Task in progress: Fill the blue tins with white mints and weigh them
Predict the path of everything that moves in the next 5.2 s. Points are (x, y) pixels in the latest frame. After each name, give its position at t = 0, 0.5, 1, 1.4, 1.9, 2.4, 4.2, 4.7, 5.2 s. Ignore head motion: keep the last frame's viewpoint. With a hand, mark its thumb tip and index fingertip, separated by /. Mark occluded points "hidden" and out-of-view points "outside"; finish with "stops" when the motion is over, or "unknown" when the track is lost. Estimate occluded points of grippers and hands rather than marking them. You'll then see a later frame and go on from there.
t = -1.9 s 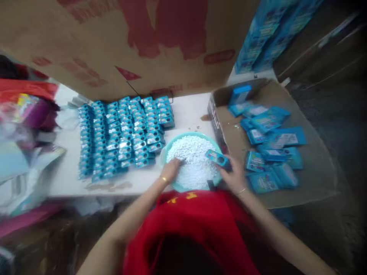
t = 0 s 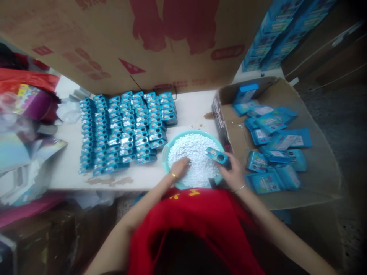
metal scoop: (190, 161) (190, 162) (200, 162) (183, 161) (191, 163) (197, 163) (180, 135) (183, 168) (187, 166)
blue mint tin: (217, 156) (211, 158) (203, 160) (217, 156) (220, 155) (203, 159) (169, 123) stops
blue mint tin: hidden hidden hidden hidden hidden hidden (264, 103) (231, 187) (222, 176)
left hand: (189, 166)/(190, 164) (184, 168)/(186, 164) (196, 167)/(194, 171) (178, 165)/(179, 164) (186, 167)/(186, 163) (189, 168)/(189, 167) (171, 139)/(172, 136) (181, 173)/(181, 172) (190, 171)/(191, 167)
right hand: (217, 164)/(222, 155) (218, 166)/(216, 156) (213, 168)/(209, 158) (218, 164)/(223, 155) (219, 164)/(224, 154) (215, 169)/(211, 159) (258, 106)/(270, 102) (233, 189)/(228, 175) unknown

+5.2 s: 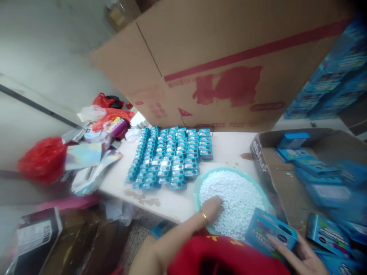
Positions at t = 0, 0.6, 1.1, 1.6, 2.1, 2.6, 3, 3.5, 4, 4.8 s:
metal scoop: (222, 203) (229, 204) (242, 204) (215, 194) (228, 200) (237, 196) (217, 191) (226, 197) (231, 197) (211, 187)
blue mint tin: (269, 227) (256, 210) (248, 209) (260, 202) (261, 200) (246, 201) (257, 201) (266, 200) (253, 200) (261, 200)
left hand: (225, 210)/(225, 205) (221, 206)/(222, 201) (240, 211)/(235, 211) (211, 196)/(212, 196) (220, 200)/(221, 196) (231, 203)/(229, 203) (210, 195)/(210, 194) (226, 202)/(228, 199) (222, 201)/(225, 198) (205, 189)/(206, 189)

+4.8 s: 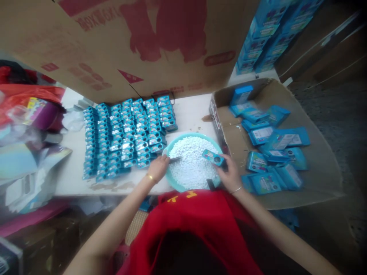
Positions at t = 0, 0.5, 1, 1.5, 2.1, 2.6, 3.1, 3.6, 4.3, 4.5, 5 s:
metal scoop: (174, 159) (192, 158) (187, 162) (192, 162) (181, 153) (187, 165) (190, 163) (209, 142) (168, 126) (175, 134) (176, 173)
blue mint tin: (213, 158) (218, 157) (213, 158) (203, 160) (205, 163) (215, 155) (200, 161) (202, 150) (167, 130) stops
blue mint tin: (279, 141) (279, 141) (279, 141) (279, 141) (279, 141) (279, 141) (279, 141) (279, 141) (274, 137) (267, 138) (235, 179)
left hand: (168, 163)/(170, 162) (191, 163)/(194, 159) (181, 167)/(183, 163) (187, 167)/(185, 167) (174, 159)/(176, 157) (182, 170)/(183, 166) (182, 168)/(184, 170) (197, 150)/(196, 144) (170, 129)/(165, 123) (170, 139)/(170, 136) (171, 177)/(172, 176)
right hand: (216, 165)/(218, 156) (217, 164)/(223, 155) (217, 166)/(217, 156) (213, 168)/(208, 158) (207, 169)/(210, 160) (215, 162)/(220, 153) (208, 168)/(204, 158) (214, 153)/(218, 140) (270, 137)/(278, 132) (277, 136)/(278, 129) (242, 172)/(229, 166)

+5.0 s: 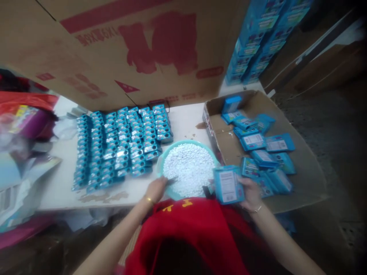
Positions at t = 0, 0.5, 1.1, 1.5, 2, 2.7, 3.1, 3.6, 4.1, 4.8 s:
metal scoop: (171, 180) (178, 177) (185, 173) (183, 172) (191, 169) (183, 168) (185, 173) (191, 171) (181, 169) (186, 171)
blue mint tin: (228, 185) (220, 193) (209, 176) (198, 173) (198, 173) (210, 173) (202, 171) (197, 173) (210, 170) (200, 172)
left hand: (166, 185)/(167, 184) (178, 181)/(179, 178) (180, 177)/(181, 173) (177, 178)/(178, 175) (179, 174)/(181, 176) (184, 174)/(186, 170) (178, 178)/(179, 174) (183, 176)/(183, 178) (179, 175)/(180, 173) (177, 178)/(178, 174)
right hand: (235, 178)/(222, 172) (226, 188)/(213, 180) (206, 185)/(213, 165) (199, 179)/(201, 162) (197, 179)/(200, 163) (202, 181)/(214, 162) (202, 178)/(205, 161) (196, 180)/(198, 164) (203, 178)/(215, 159) (200, 179)/(204, 162)

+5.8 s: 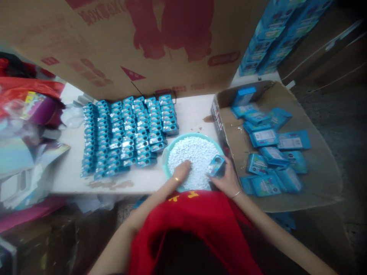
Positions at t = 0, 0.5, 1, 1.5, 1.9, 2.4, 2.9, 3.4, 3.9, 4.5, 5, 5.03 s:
metal scoop: (190, 163) (190, 166) (196, 164) (199, 156) (199, 141) (175, 129) (180, 162) (190, 170) (189, 169) (193, 167) (195, 168) (197, 169)
blue mint tin: (216, 166) (214, 168) (201, 166) (199, 168) (191, 148) (168, 133) stops
blue mint tin: (264, 137) (264, 137) (264, 137) (264, 137) (264, 137) (264, 134) (270, 142) (245, 179) (235, 196) (221, 172) (207, 169) (206, 169)
left hand: (187, 170)/(189, 167) (183, 172)/(184, 167) (185, 169)/(187, 168) (198, 169)/(188, 168) (189, 154)/(187, 147) (170, 134)/(170, 129) (174, 165)/(174, 163) (188, 174)/(188, 173) (192, 170)/(192, 168) (185, 170)/(186, 166) (188, 173)/(189, 170) (188, 173)/(189, 170)
right hand: (208, 174)/(221, 156) (208, 175)/(219, 158) (203, 175)/(205, 158) (195, 176)/(204, 158) (202, 167)/(212, 148) (258, 139)/(280, 130) (290, 143)/(263, 134) (268, 172)/(231, 163) (240, 197)/(233, 186) (222, 182)/(225, 173) (215, 178)/(211, 168) (214, 178)/(210, 168)

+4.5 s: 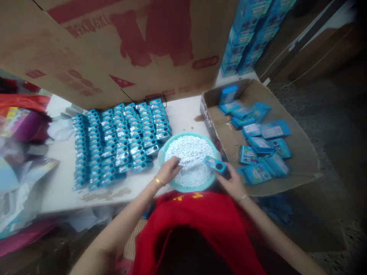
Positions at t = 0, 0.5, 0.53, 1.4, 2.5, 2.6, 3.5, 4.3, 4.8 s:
metal scoop: (188, 163) (190, 162) (191, 162) (186, 161) (192, 163) (194, 163) (190, 164) (191, 162) (173, 163)
blue mint tin: (215, 164) (201, 163) (201, 163) (209, 158) (199, 161) (199, 161) (212, 157) (199, 160) (207, 158)
left hand: (181, 167)/(182, 163) (184, 167)/(184, 165) (184, 167)/(184, 165) (186, 164)/(186, 163) (183, 165)/(184, 166) (184, 166)/(185, 168) (186, 167)/(188, 162) (181, 164)/(182, 165) (169, 166)/(169, 166)
right hand: (216, 173)/(219, 164) (210, 171)/(205, 162) (210, 171)/(205, 162) (211, 166)/(215, 157) (208, 168)/(204, 159) (208, 168)/(203, 159) (214, 166)/(217, 158) (207, 167)/(203, 159) (212, 166)/(212, 157)

